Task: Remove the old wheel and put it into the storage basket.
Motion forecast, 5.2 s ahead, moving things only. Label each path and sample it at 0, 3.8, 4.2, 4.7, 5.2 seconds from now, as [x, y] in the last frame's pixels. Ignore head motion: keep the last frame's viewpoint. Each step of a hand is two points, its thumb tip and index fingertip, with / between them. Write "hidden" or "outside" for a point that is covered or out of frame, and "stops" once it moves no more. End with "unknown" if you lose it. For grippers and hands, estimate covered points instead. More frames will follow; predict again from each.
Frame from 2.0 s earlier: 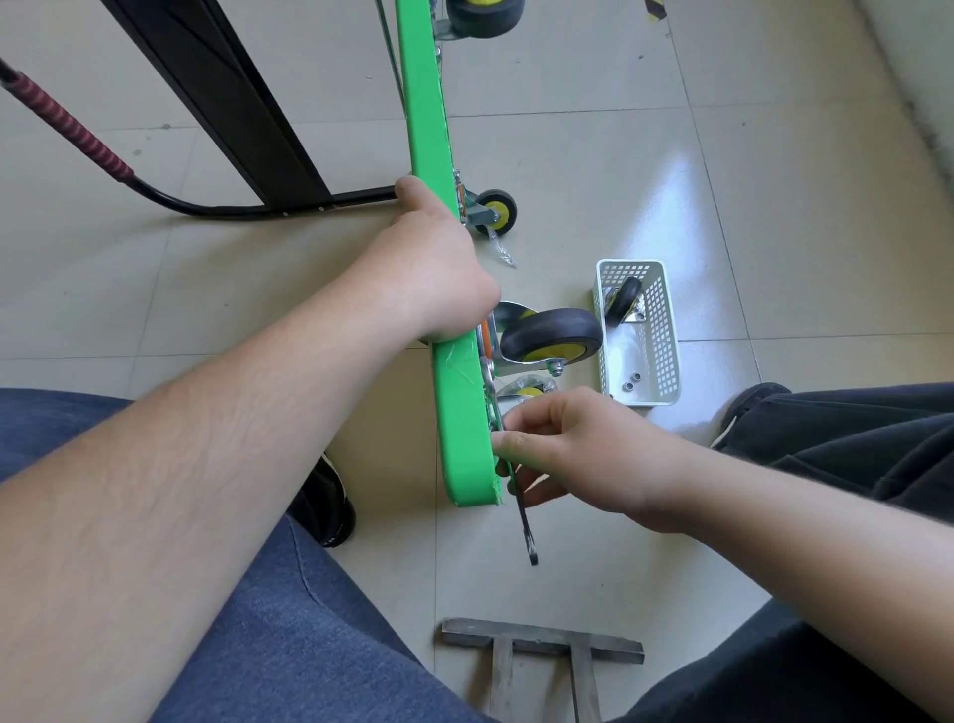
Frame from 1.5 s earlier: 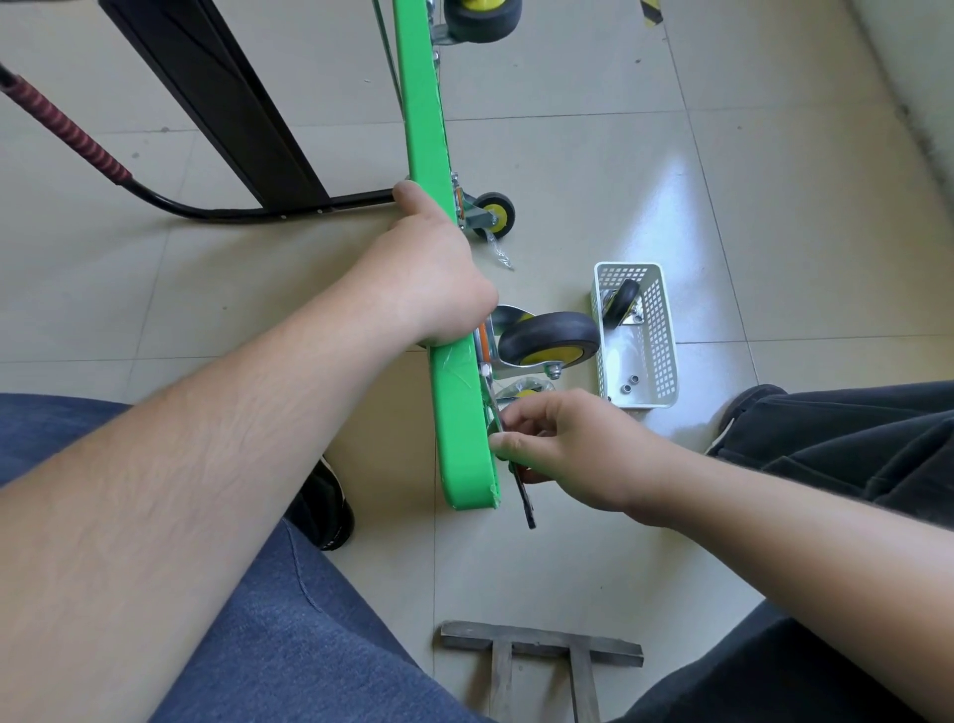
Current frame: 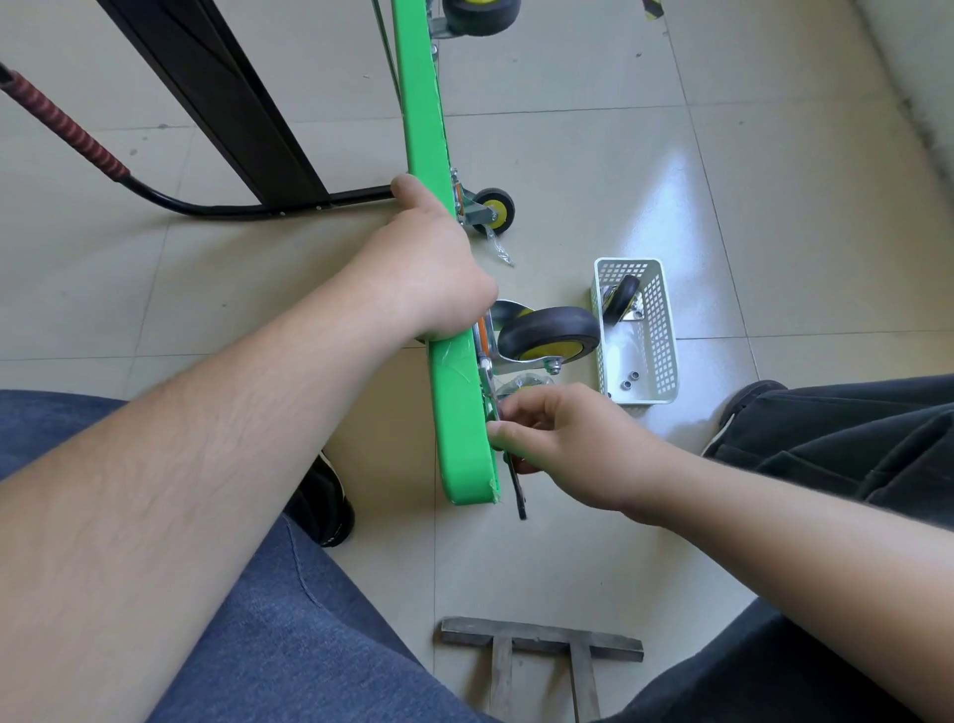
silver open-end wrench: [504, 440] hidden [631, 358] stops
right hand: [485, 429]/[496, 449] [594, 382]/[593, 388] [640, 278]/[632, 279] [506, 348]/[505, 397] [481, 356]/[495, 394]

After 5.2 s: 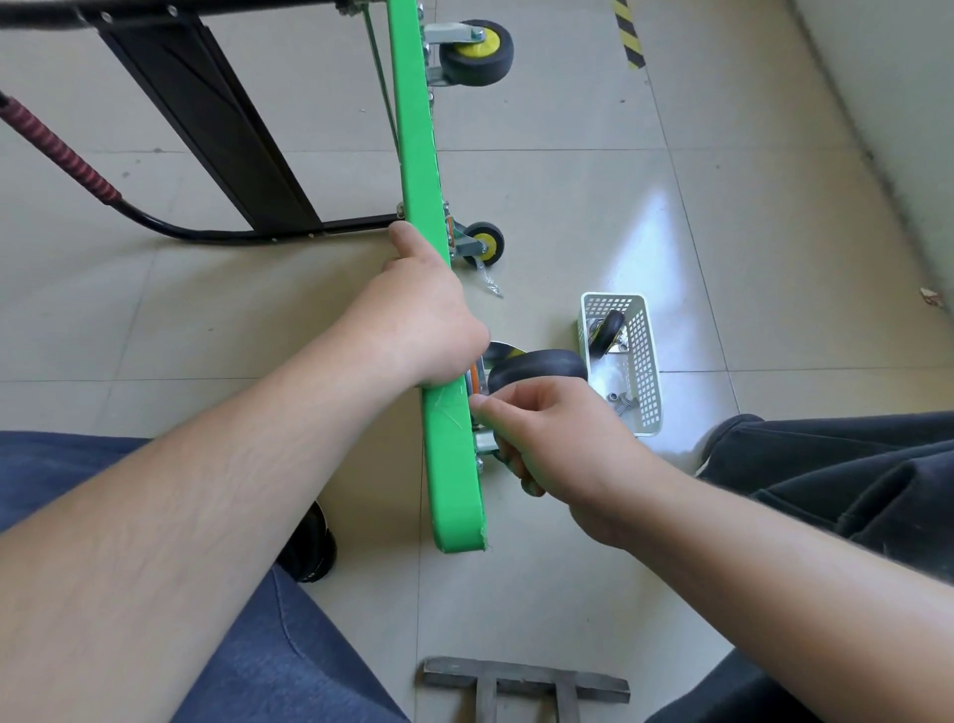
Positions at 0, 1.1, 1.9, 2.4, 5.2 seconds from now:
right hand: [471, 399]/[485, 438] [479, 412]/[479, 433] [479, 417]/[477, 415] [476, 413]/[475, 410] [633, 433]/[625, 431]

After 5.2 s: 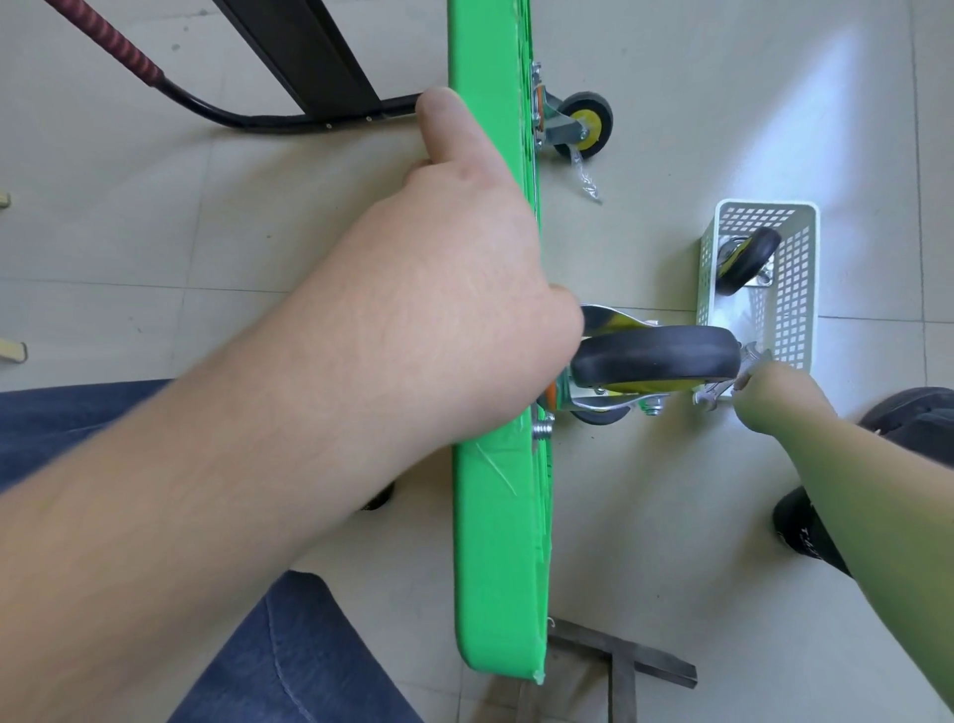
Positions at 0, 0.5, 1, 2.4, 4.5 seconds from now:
old black and yellow caster wheel: [644, 359] [644, 359] [644, 359] [695, 353] [738, 312]

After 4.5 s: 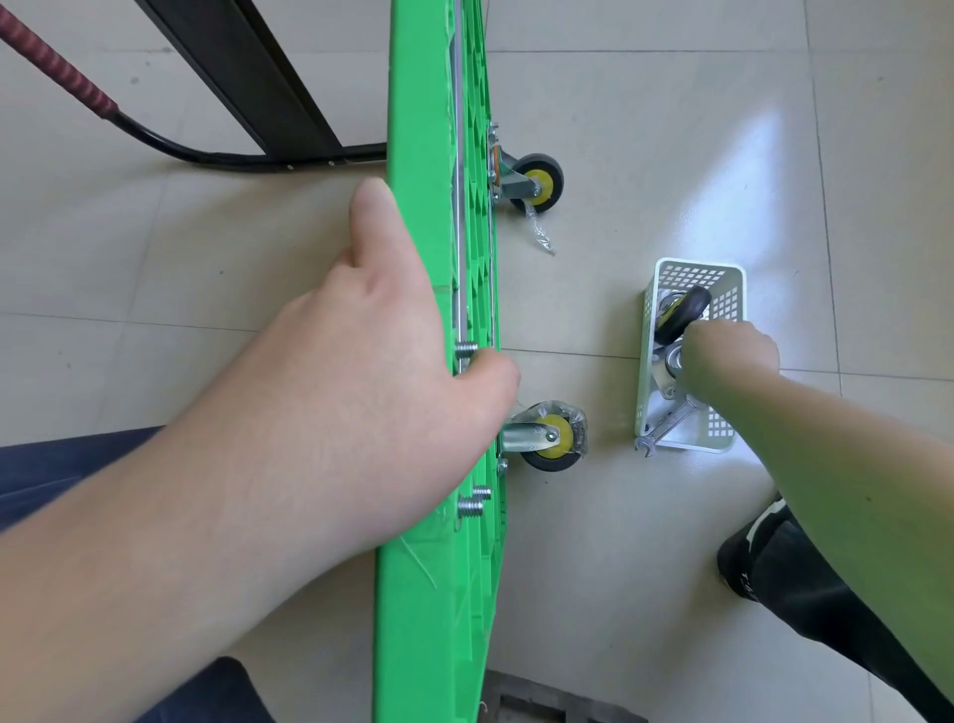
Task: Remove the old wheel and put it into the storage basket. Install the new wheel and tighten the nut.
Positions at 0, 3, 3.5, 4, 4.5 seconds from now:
old black and yellow caster wheel: [675, 365] [697, 366] stops
new black and yellow caster wheel: [681, 313] [663, 313] [674, 312] [684, 310] [741, 282]
right hand: [708, 372]/[704, 366] [669, 285]/[708, 290] unknown

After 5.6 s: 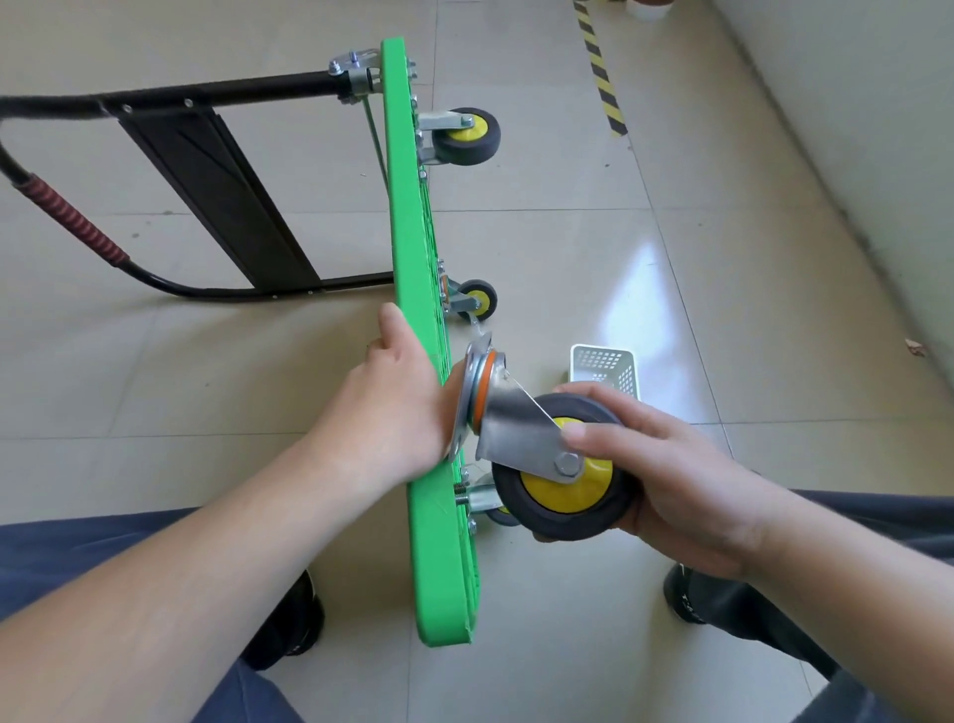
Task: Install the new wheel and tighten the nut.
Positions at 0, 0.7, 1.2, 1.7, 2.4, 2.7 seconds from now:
new black and yellow caster wheel: [549, 459] [575, 405] [534, 432] [528, 441] [513, 445] [511, 446]
left hand: [451, 380]/[390, 319] [445, 347]/[394, 317] [444, 344]/[397, 321] [437, 347]/[395, 322] [460, 382]/[411, 339] [460, 406]/[375, 288]
right hand: [560, 450]/[529, 416] [584, 445]/[550, 385] [544, 466]/[508, 398] [532, 474]/[504, 408] [517, 477]/[488, 406] [522, 472]/[484, 408]

